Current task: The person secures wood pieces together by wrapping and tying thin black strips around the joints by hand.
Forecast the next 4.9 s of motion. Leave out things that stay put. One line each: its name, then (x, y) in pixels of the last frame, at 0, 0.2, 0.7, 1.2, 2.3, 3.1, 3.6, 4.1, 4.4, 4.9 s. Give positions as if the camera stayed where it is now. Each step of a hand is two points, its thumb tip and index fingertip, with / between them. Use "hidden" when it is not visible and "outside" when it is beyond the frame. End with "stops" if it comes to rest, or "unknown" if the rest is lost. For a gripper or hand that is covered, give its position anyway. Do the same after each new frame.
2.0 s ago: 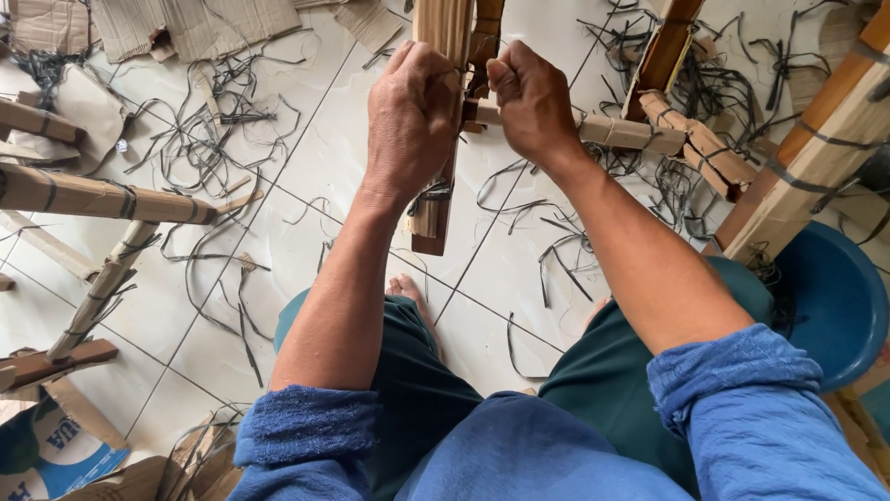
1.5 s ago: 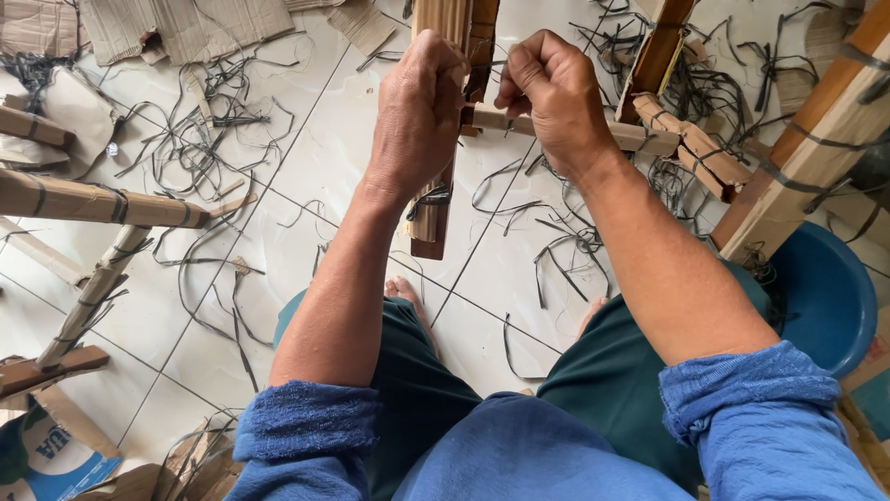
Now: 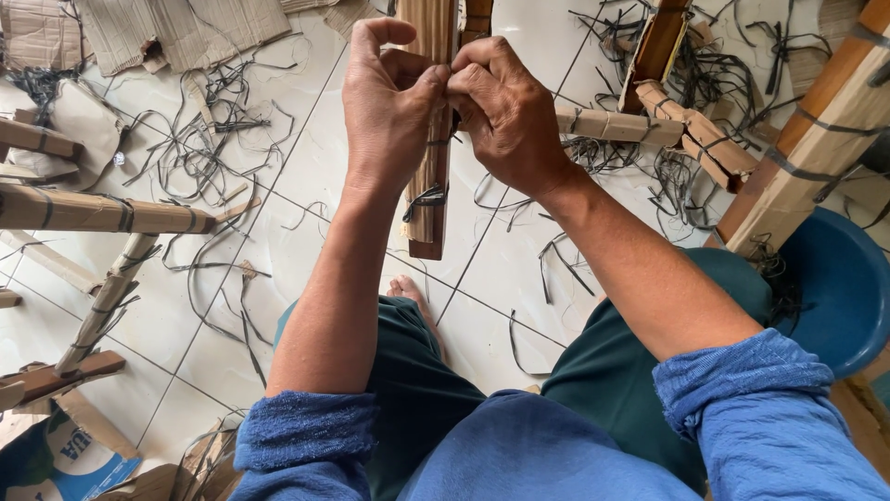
thin black tying strip: (449, 72) (453, 74) (450, 69) (452, 69) (453, 66) (456, 66) (458, 71) (482, 127) (458, 93) (474, 89)
left hand: (443, 68)/(414, 38) (441, 65)/(409, 39) (429, 63)/(406, 38) (432, 64)/(413, 44) (432, 62)/(405, 43) (435, 77)/(420, 56) (454, 101)/(442, 78) (417, 72)/(408, 77) (453, 63)/(464, 104) (438, 79)/(451, 108)
right hand: (447, 87)/(446, 94) (446, 86)/(460, 97) (450, 73)/(463, 80) (460, 68)/(459, 65) (464, 65)/(467, 65) (469, 57)/(465, 47) (456, 82)/(454, 111) (485, 108)/(489, 133) (452, 95)/(456, 111) (502, 65)/(502, 86)

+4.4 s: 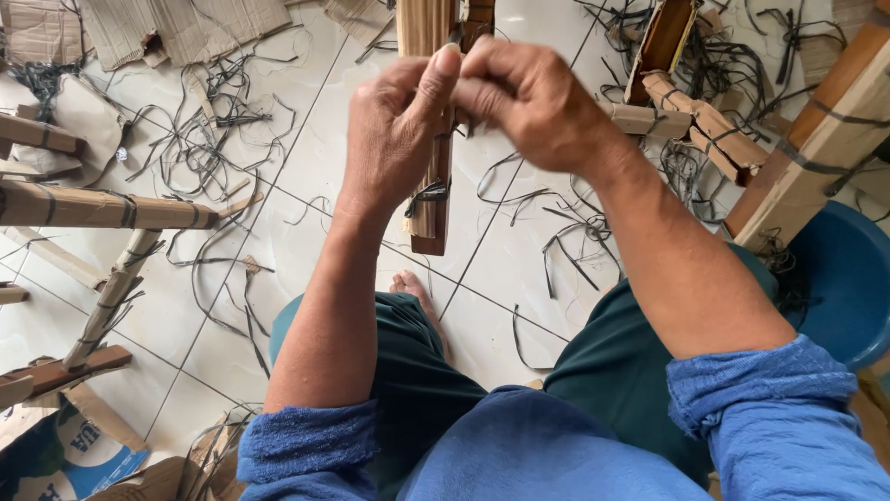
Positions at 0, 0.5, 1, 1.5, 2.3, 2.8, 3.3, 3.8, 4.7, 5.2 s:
thin black tying strip: (459, 86) (475, 82) (456, 79) (470, 60) (471, 36) (458, 29) (453, 58) (456, 52) (453, 53) (443, 56)
left hand: (454, 56)/(466, 98) (438, 72)/(453, 102) (440, 79)/(433, 107) (365, 50)/(398, 79) outside/(376, 15) (430, 44)/(435, 50) (445, 71)/(465, 59) (455, 61)/(461, 65) (444, 69)/(444, 76) (436, 71)/(436, 76)
right hand: (453, 89)/(457, 105) (504, 58)/(505, 79) (480, 82)/(483, 115) (492, 58)/(481, 73) (503, 38)/(505, 63) (467, 78)/(476, 87) (454, 58)/(463, 66) (468, 53)/(469, 62) (458, 48)/(467, 48) (453, 65)/(441, 51)

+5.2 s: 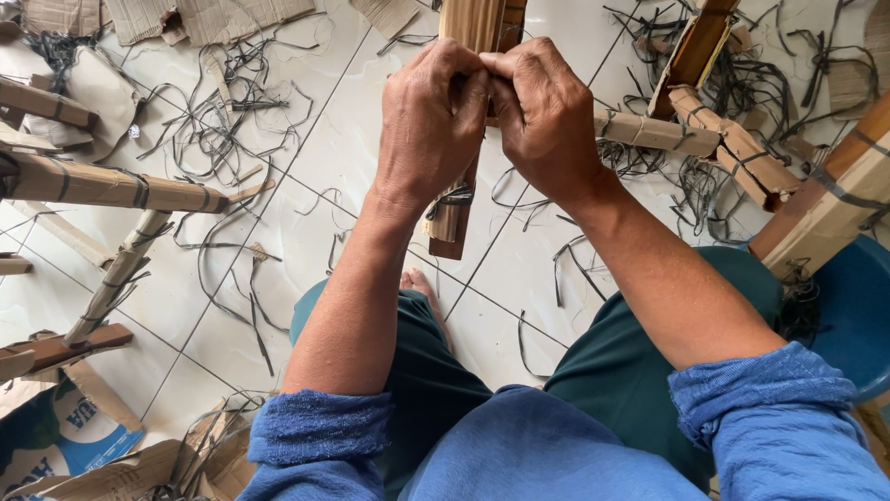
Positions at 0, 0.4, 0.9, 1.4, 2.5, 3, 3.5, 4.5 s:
thin black tying strip: (484, 61) (482, 66) (481, 56) (484, 57) (476, 67) (488, 65) (501, 68) (510, 81)
left hand: (475, 76)/(474, 81) (471, 62)/(459, 55) (483, 61)/(475, 90) (485, 59)/(489, 85) (451, 58)/(448, 81) (460, 64)/(457, 78) (491, 47)/(482, 69) (505, 66)/(510, 78)
right hand: (494, 72)/(483, 57) (493, 65)/(491, 76) (491, 58)/(495, 74) (493, 60)/(495, 75) (508, 45)/(504, 85) (536, 30)/(535, 61) (517, 64)/(510, 92) (500, 43)/(509, 66)

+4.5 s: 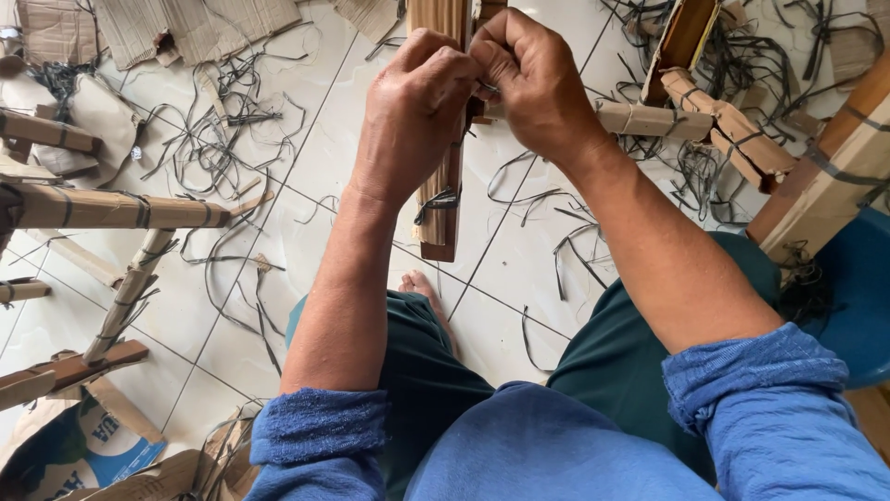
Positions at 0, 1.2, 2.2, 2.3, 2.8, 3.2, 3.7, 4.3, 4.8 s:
thin black tying strip: (480, 81) (469, 72) (445, 44) (445, 44) (447, 45) (446, 47) (443, 48) (443, 53) (450, 54)
left hand: (473, 67)/(479, 79) (458, 67)/(441, 48) (452, 73)/(421, 36) (450, 72)/(420, 36) (441, 87)/(420, 41) (439, 87)/(421, 42) (437, 89)/(418, 48) (433, 80)/(424, 65) (448, 76)/(443, 61)
right hand: (467, 43)/(480, 66) (475, 54)/(480, 68) (464, 67)/(455, 54) (464, 66)/(455, 53) (464, 70)/(456, 53) (457, 68)/(456, 60) (455, 71)/(454, 64) (461, 67)/(449, 66) (470, 58)/(459, 67)

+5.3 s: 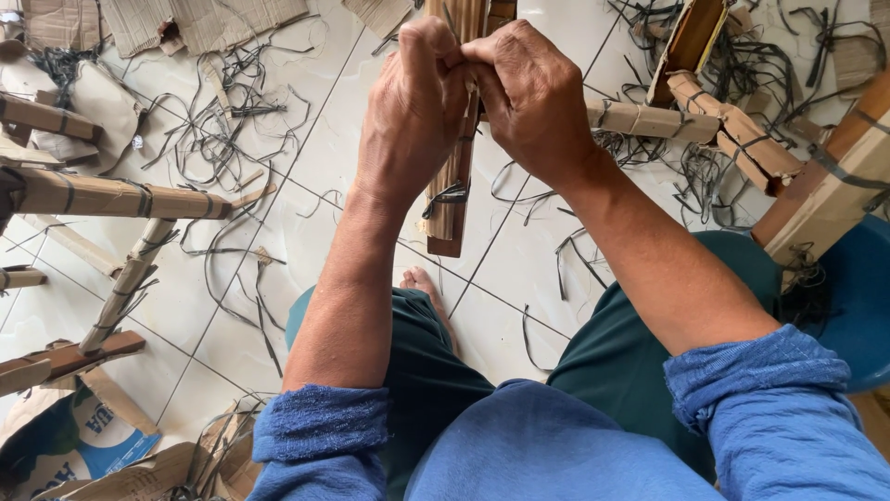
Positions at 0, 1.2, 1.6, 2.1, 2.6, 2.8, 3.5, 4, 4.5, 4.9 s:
thin black tying strip: (456, 45) (455, 63) (466, 63) (467, 57) stops
left hand: (448, 68)/(444, 60) (427, 45)/(429, 45) (455, 74)/(459, 76) (466, 66)/(463, 73) (455, 64)/(452, 73) (456, 69)/(459, 81) (466, 74)/(471, 72) stops
right hand: (470, 57)/(461, 51) (492, 63)/(472, 75) (478, 58)/(479, 72) stops

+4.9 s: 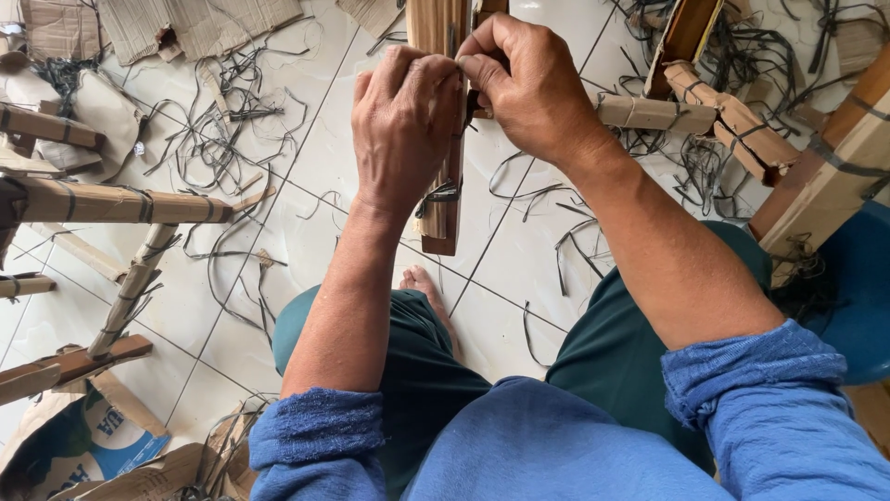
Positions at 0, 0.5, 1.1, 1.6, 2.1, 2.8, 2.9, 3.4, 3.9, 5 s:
cardboard-wrapped wooden frame: (634, 113) (634, 113) (634, 113) (634, 113) (634, 113) (620, 116) (621, 116) (623, 107) (613, 100) (588, 108)
left hand: (453, 70)/(449, 72) (446, 74)/(444, 79) (442, 88)/(435, 88) (412, 76)/(406, 74) (421, 78)/(397, 72) (458, 110)/(416, 111) (463, 108)/(414, 119) (460, 106)/(420, 111) (442, 95)/(426, 108) (381, 73)/(365, 97)
right hand: (460, 59)/(462, 69) (457, 59)/(464, 72) (475, 45)/(484, 56) (512, 52)/(522, 68) (493, 99)/(505, 107) outside outside outside outside outside/(872, 26)

